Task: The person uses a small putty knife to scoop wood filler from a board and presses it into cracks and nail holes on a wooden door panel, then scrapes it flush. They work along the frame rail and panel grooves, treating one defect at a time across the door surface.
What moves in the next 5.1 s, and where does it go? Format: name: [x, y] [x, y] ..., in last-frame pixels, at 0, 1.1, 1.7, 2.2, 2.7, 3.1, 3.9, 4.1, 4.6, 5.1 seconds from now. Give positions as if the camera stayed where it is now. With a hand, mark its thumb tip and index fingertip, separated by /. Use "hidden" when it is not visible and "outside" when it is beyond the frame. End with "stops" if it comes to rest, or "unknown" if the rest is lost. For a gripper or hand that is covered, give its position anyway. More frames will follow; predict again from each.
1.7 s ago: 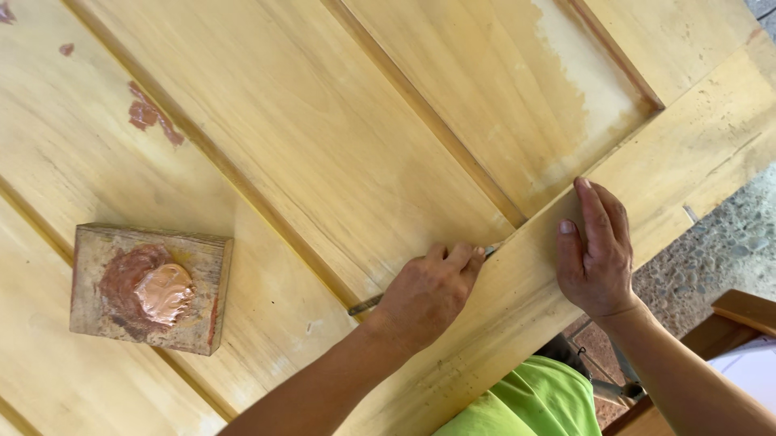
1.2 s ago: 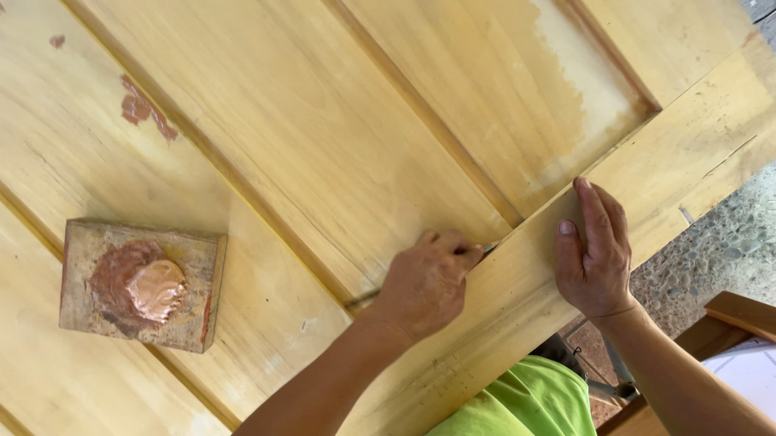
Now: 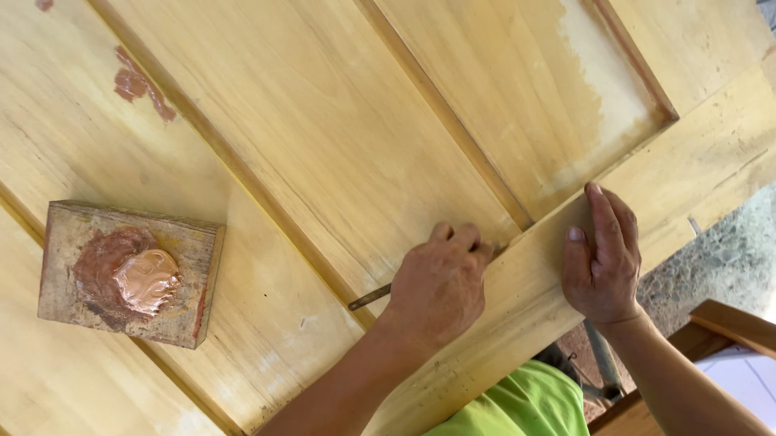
small narrow putty knife: [427, 276] [431, 280] [412, 292] [468, 304] [520, 205] [500, 203] [347, 189] [264, 195] [245, 206] [250, 220]
left hand: [479, 275]/[486, 256] [467, 279]/[483, 253] [454, 299]/[464, 274] [384, 345]/[376, 316] [346, 403]/[311, 404] [339, 403]/[307, 401] [341, 391]/[309, 387] [346, 384]/[313, 381] [363, 367]/[331, 362] [359, 381]/[325, 372]
right hand: [578, 228]/[592, 184] [582, 232]/[586, 189] [587, 230]/[592, 189] [456, 312]/[430, 273] [500, 245]/[475, 256] [476, 246]/[453, 252] [332, 207]/[312, 203] [222, 232]/[208, 234] [205, 242]/[197, 240] [214, 252]/[197, 251]

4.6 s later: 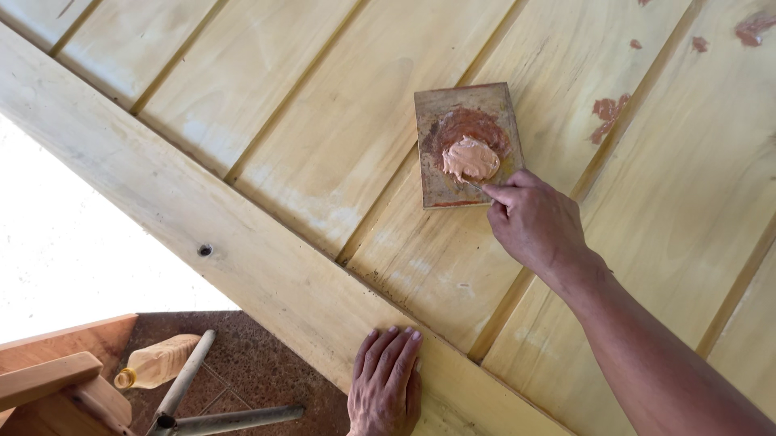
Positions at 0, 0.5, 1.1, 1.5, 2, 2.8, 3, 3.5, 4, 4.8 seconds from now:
small narrow putty knife: [537, 226] [539, 238] outside outside outside outside outside outside outside outside
left hand: [415, 361]/[416, 331] [406, 362]/[406, 329] [386, 347]/[377, 313] [390, 346]/[384, 309] [391, 345]/[386, 309] [394, 349]/[385, 313] [393, 346]/[385, 310] [391, 348]/[384, 313] [391, 346]/[384, 310] outside
right hand: [496, 204]/[488, 194] [504, 218]/[493, 202] outside outside outside outside outside outside outside outside

